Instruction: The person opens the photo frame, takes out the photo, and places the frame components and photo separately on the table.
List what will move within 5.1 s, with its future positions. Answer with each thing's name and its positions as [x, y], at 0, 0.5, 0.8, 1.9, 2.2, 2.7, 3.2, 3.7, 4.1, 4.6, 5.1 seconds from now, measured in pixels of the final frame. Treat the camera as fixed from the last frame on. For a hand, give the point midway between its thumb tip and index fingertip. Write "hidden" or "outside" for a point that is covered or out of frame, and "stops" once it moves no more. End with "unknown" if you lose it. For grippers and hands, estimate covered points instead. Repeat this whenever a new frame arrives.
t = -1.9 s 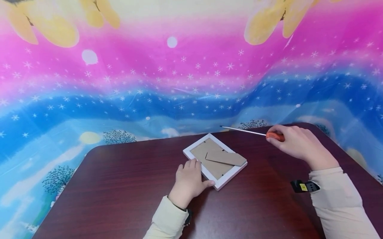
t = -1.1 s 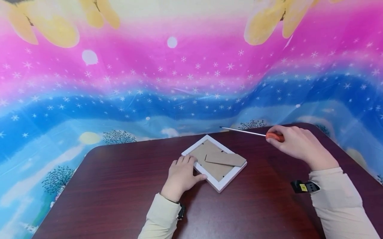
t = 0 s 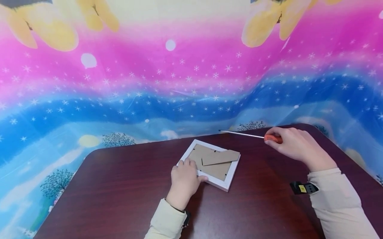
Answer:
orange-handled screwdriver: [264, 137] [264, 138] [263, 138] [262, 138] [262, 139] [261, 139] [255, 142] [245, 149] [239, 154] [233, 156] [232, 156]
left hand: [201, 172] [194, 164] [194, 166] [197, 172] [197, 173] [201, 171] [197, 170] stops
right hand: [268, 139] [268, 140] [267, 140] [266, 141] [266, 141] [265, 142] [261, 145] [251, 151] [244, 156] [239, 159] [236, 159]

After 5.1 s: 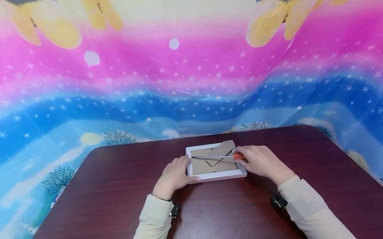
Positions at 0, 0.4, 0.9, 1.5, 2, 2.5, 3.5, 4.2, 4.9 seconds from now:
orange-handled screwdriver: [233, 157] [232, 154] [229, 148] [222, 146] [232, 150] [229, 148] [218, 143] [222, 143] [205, 145]
right hand: [238, 160] [237, 156] [237, 149] [234, 146] [238, 152] [238, 148] [230, 141] [234, 143] [217, 145]

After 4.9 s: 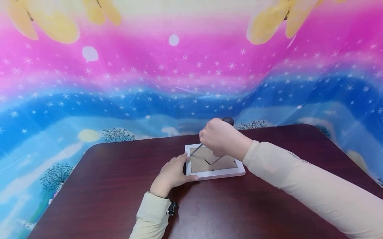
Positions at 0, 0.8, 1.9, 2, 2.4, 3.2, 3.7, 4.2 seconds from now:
orange-handled screwdriver: [203, 143] [222, 140] [198, 143] [194, 147] [193, 149] [219, 140] [228, 147] [233, 149]
right hand: [216, 143] [230, 139] [207, 141] [204, 142] [204, 141] [227, 140] [236, 148] [240, 152]

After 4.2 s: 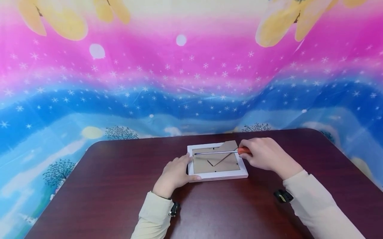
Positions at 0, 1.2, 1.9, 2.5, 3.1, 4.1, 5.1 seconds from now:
orange-handled screwdriver: [237, 151] [258, 144] [256, 145] [255, 146] [254, 147] hidden [254, 148]
right hand: [244, 155] [262, 147] [261, 148] [260, 149] [259, 151] unknown

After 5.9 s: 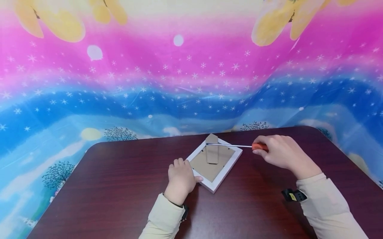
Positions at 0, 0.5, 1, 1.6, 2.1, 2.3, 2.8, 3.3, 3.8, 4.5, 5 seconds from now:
orange-handled screwdriver: [251, 146] [251, 147] [251, 147] [251, 147] [251, 147] [251, 147] [251, 147] [251, 147] [250, 148] [244, 153] [242, 154]
left hand: [195, 173] [199, 165] [199, 169] [200, 170] [203, 170] [204, 172] [207, 177] [203, 167] stops

